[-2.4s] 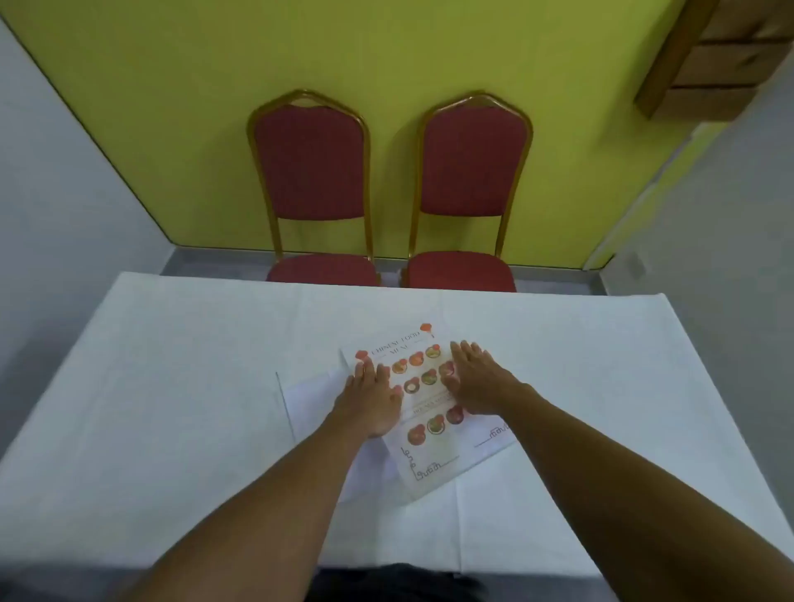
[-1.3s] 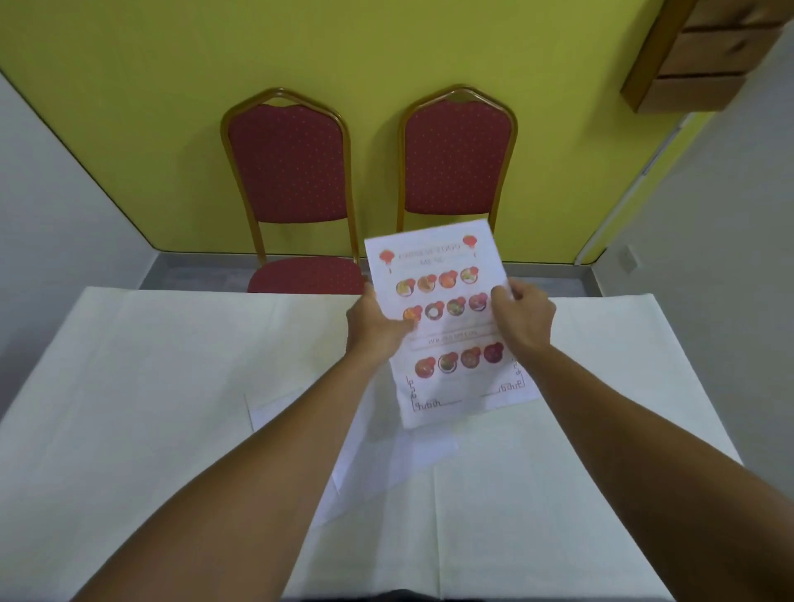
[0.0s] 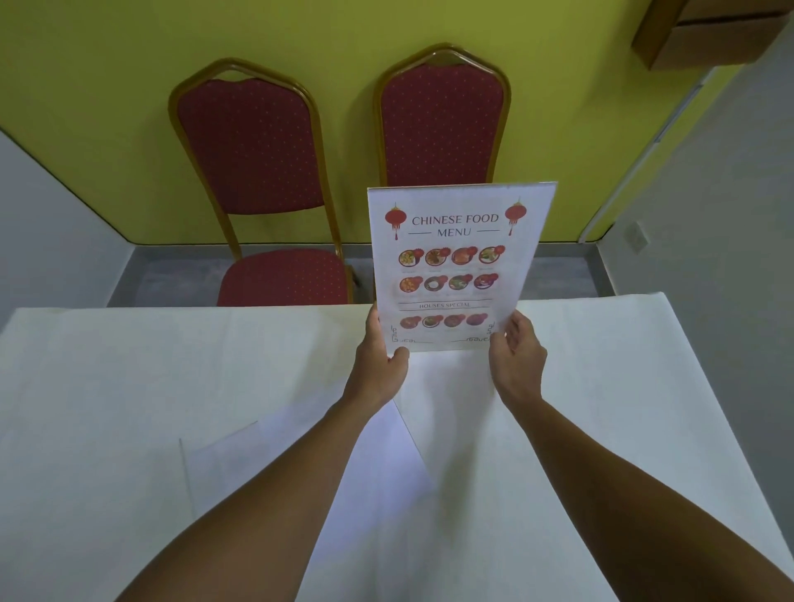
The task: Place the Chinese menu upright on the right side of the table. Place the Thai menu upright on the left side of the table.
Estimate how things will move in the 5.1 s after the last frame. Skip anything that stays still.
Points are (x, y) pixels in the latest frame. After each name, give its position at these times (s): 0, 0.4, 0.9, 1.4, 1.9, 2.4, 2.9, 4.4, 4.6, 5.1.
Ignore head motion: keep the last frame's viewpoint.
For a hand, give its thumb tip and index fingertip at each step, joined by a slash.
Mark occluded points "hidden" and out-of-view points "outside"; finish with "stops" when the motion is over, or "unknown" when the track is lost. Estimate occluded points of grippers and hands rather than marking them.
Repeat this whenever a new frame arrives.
Thai food menu in clear stand: (325, 474) (325, 474) (325, 474) (325, 474) (323, 459) (319, 441) (282, 339) (287, 286) (290, 284) (293, 280)
left hand: (403, 350)/(383, 302) (394, 343)/(372, 290) (386, 353)/(367, 298) (333, 430)/(318, 381) (324, 526)/(297, 469) (324, 546)/(297, 465) (215, 430)/(212, 408) (219, 318)/(193, 278) (229, 325)/(196, 283) (234, 339)/(205, 293)
right hand: (491, 325)/(500, 309) (476, 324)/(491, 302) (479, 330)/(498, 304) (430, 404)/(437, 368) (394, 468)/(395, 431) (416, 429)/(409, 400) (376, 402)/(367, 377) (341, 307)/(325, 290) (334, 318)/(331, 295) (319, 334)/(332, 299)

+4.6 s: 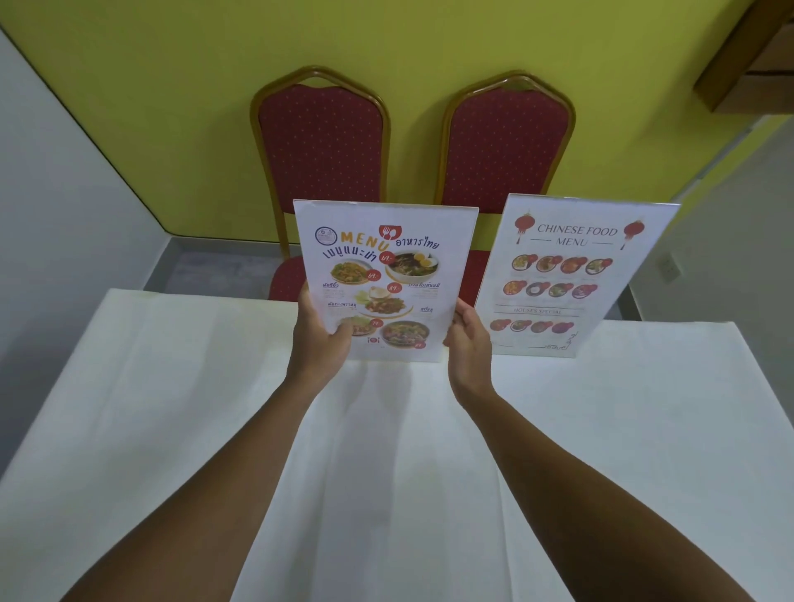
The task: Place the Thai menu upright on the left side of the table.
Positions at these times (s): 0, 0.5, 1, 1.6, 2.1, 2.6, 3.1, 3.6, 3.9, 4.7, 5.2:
Thai food menu in clear stand: (383, 287) (383, 283) (384, 279) (387, 279) (388, 279) (329, 266) (219, 259) (174, 260) (179, 258) (160, 258) (158, 260)
left hand: (349, 322)/(320, 279) (347, 335)/(320, 289) (345, 337)/(321, 284) (346, 343)/(323, 287) (348, 346)/(320, 291) (289, 336)/(263, 281) (182, 326)/(155, 281) (147, 322)/(107, 274) (148, 336)/(111, 295) (138, 333)/(89, 292) (135, 336)/(86, 292)
right hand: (451, 322)/(445, 300) (435, 336)/(441, 304) (426, 341)/(440, 307) (424, 344)/(437, 311) (417, 339)/(435, 310) (372, 337)/(383, 303) (263, 331)/(279, 297) (229, 338)/(232, 302) (225, 343)/(231, 301) (208, 353)/(218, 310) (210, 353)/(220, 312)

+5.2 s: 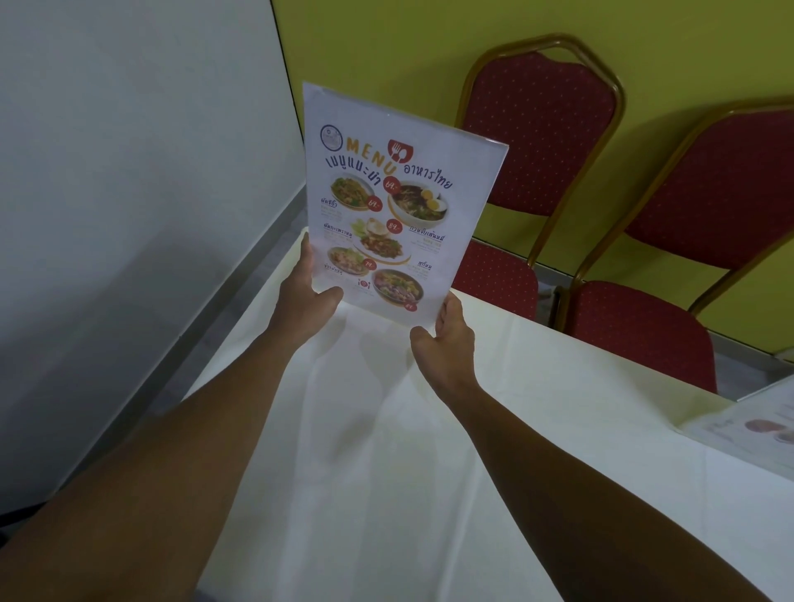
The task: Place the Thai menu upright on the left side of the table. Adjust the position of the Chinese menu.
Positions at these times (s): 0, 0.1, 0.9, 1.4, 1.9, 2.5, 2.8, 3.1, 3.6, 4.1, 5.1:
Chinese food menu in clear stand: (773, 422) (773, 422) (773, 422) (773, 422) outside outside outside outside outside outside outside
Thai food menu in clear stand: (390, 218) (389, 218) (384, 249) (384, 249) (384, 249) (384, 249) hidden hidden hidden hidden hidden
left hand: (343, 291)/(311, 230) (344, 293)/(311, 232) (488, 398)/(465, 338) (732, 474)/(709, 399) (777, 459)/(785, 378) outside outside outside outside outside outside
right hand: (412, 337)/(429, 294) (413, 336)/(429, 292) (576, 423)/(589, 375) outside outside outside outside outside outside outside outside

